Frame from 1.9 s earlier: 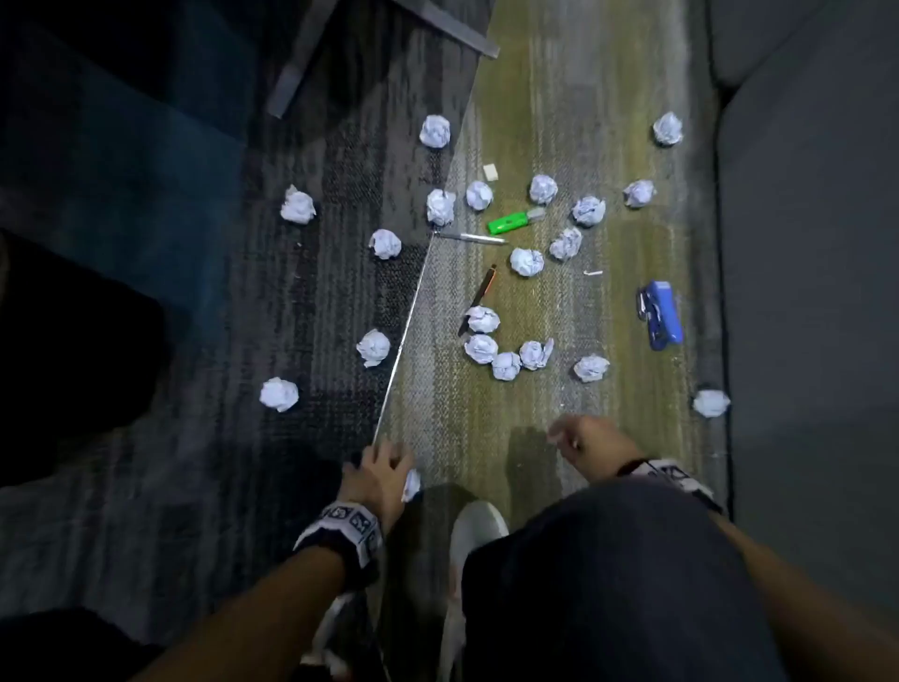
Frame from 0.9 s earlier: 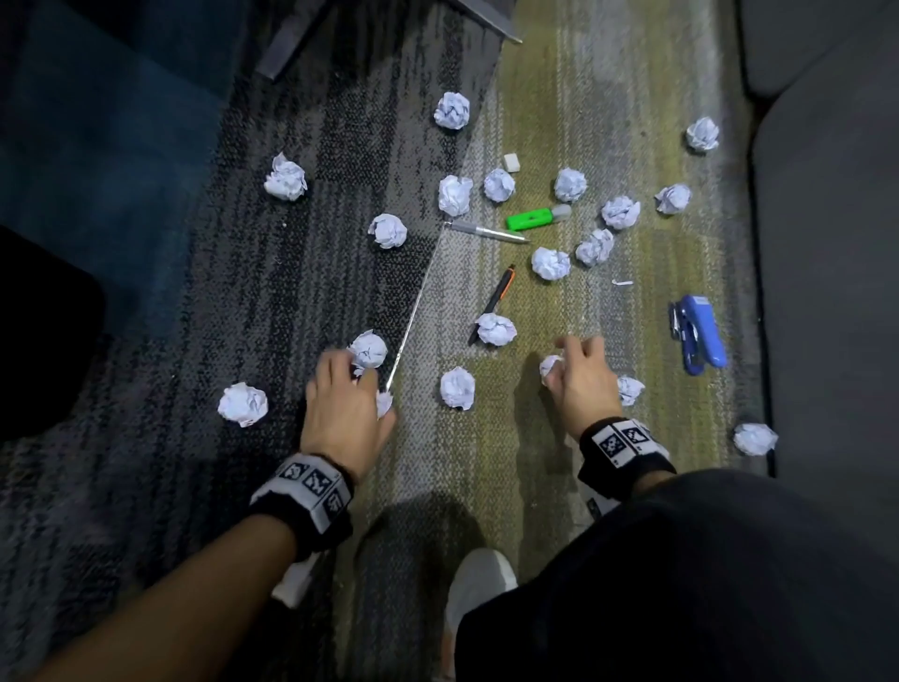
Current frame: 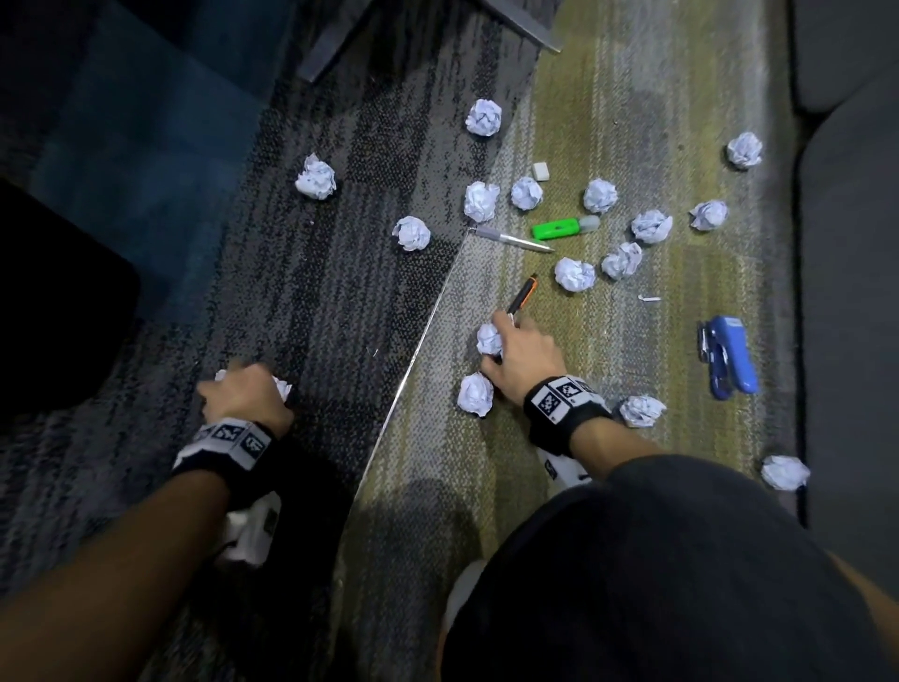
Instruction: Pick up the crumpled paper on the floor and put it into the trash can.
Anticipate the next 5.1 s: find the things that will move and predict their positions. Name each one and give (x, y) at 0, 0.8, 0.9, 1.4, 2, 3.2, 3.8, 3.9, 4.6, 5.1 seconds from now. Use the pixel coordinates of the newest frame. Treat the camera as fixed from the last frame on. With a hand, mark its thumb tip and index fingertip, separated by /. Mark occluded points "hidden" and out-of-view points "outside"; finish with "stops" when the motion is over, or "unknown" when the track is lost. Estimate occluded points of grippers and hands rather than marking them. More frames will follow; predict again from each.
crumpled paper ball: (492, 339) (517, 388) (524, 390) hidden hidden hidden hidden hidden hidden hidden
crumpled paper ball: (475, 394) (491, 420) (488, 417) (473, 405) (439, 387) outside hidden hidden hidden hidden
crumpled paper ball: (785, 472) (785, 472) (785, 472) (785, 472) (798, 474) (419, 0) outside hidden hidden hidden
crumpled paper ball: (412, 233) (412, 233) (412, 233) (412, 233) (412, 233) (412, 233) (412, 233) (412, 233) (412, 233) (478, 193)
left hand: (289, 400)/(261, 401) (479, 431)/(520, 371) (494, 416)/(521, 368) (457, 442)/(490, 409) (466, 433)/(468, 402) outside outside outside (303, 215)/(305, 222) (339, 192)/(348, 185)
right hand: (485, 359)/(496, 326) (516, 413)/(521, 376) (522, 408)/(526, 372) (629, 431)/(650, 407) (771, 476)/(810, 468) (387, 90)/outside outside outside (413, 236)/(412, 193) (471, 198)/(489, 170)

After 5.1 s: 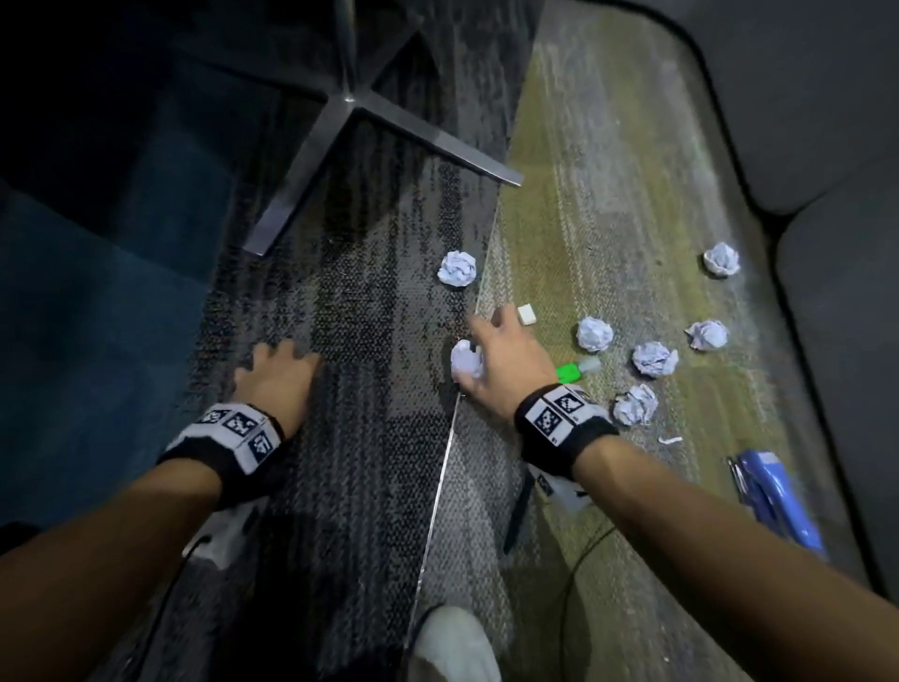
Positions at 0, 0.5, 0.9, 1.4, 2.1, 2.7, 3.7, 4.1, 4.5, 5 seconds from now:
crumpled paper ball: hidden hidden hidden (494, 400) (475, 471) (564, 481) (363, 407) hidden outside hidden
crumpled paper ball: (466, 361) (510, 356) (581, 333) (583, 438) (709, 443) outside (675, 417) outside hidden hidden
crumpled paper ball: (457, 269) (457, 269) (454, 270) (494, 368) (492, 444) (563, 435) (351, 340) hidden hidden hidden
crumpled paper ball: (591, 434) (591, 434) (591, 434) (639, 448) (715, 470) outside (708, 440) outside outside hidden
left hand: (305, 386)/(314, 369) (454, 303)/(475, 237) (478, 301)/(475, 289) (528, 368)/(499, 363) (496, 431)/(492, 433) (594, 439)/(582, 444) (420, 336)/(404, 348) unknown
right hand: (461, 372)/(475, 334) (500, 375)/(506, 340) (566, 351)/(582, 331) (562, 454)/(592, 409) (714, 436)/(702, 438) outside (670, 390)/(658, 359) outside unknown

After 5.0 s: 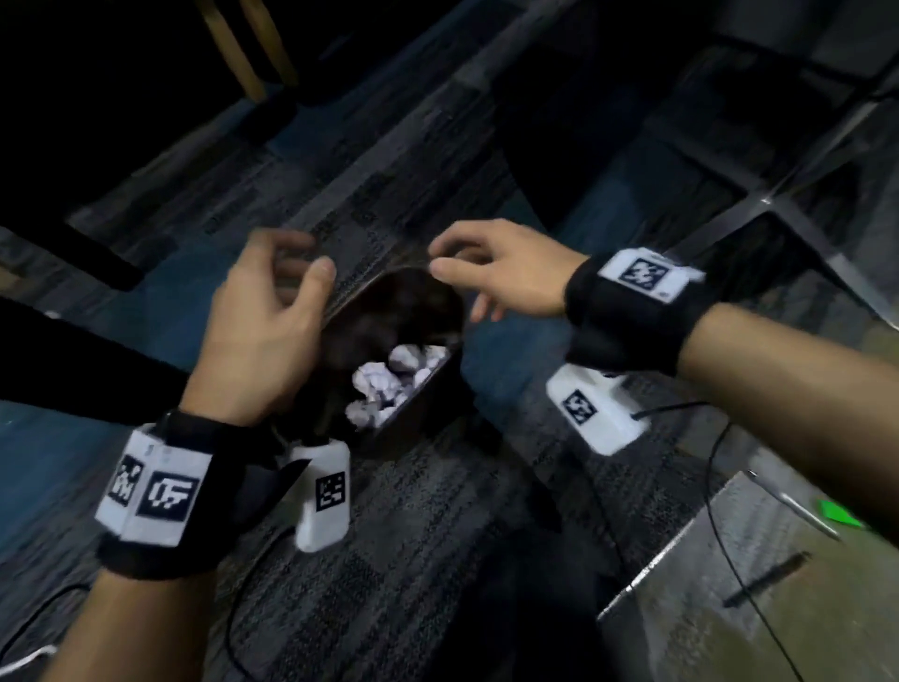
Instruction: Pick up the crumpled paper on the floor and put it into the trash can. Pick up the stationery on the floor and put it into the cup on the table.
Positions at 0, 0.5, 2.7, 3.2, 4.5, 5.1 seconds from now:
crumpled paper ball: outside outside (424, 289) hidden hidden hidden
crumpled paper ball: outside outside (764, 312) hidden hidden hidden
green highlighter: (841, 513) (841, 513) hidden hidden (844, 533) outside
silver pen: (795, 505) (795, 505) (795, 505) hidden (807, 449) (849, 476)
black and orange pen: (767, 579) (767, 579) (767, 579) (767, 579) (767, 579) outside
left hand: (329, 256)/(319, 244) (798, 500)/(802, 503) (467, 304)/(459, 287) (337, 288)/(328, 258) (781, 446)/(779, 439) (819, 464)/(826, 459)
right hand: (432, 267)/(432, 261) outside (743, 319)/(726, 294) (394, 283)/(405, 237) (867, 558)/(865, 541) outside

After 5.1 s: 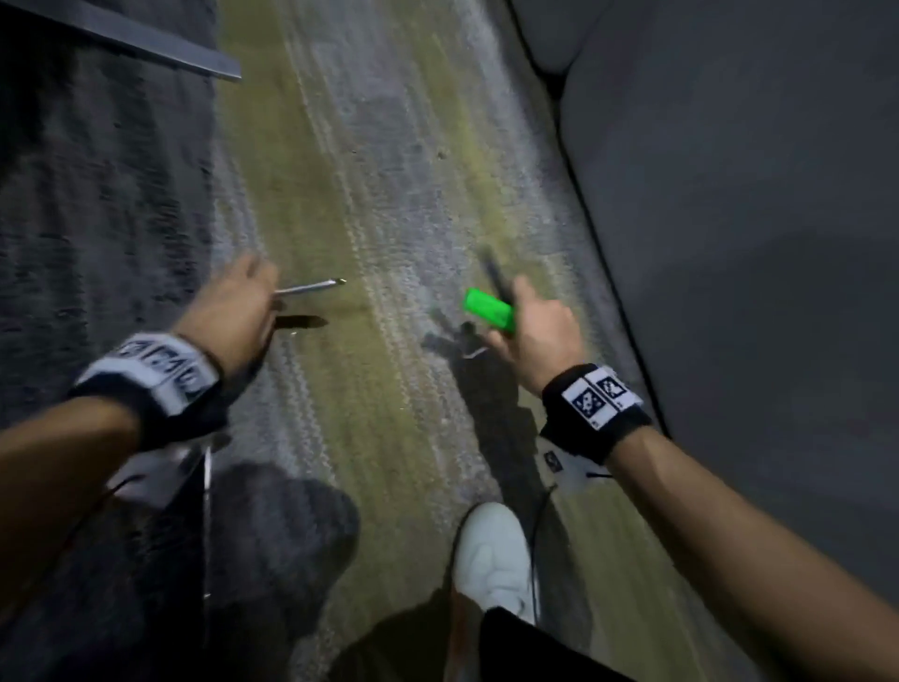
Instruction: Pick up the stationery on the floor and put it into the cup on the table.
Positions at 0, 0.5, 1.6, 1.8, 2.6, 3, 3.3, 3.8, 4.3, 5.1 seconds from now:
green highlighter: (490, 309) (608, 254) hidden hidden hidden hidden hidden hidden hidden hidden
black and orange pen: (496, 277) (611, 206) hidden hidden hidden hidden hidden hidden hidden hidden
blue stapler: (557, 302) (563, 238) hidden hidden hidden hidden hidden hidden hidden hidden
left hand: (264, 306)/(265, 293) outside unknown
right hand: (483, 332)/(501, 305) (562, 284)/(594, 281) unknown

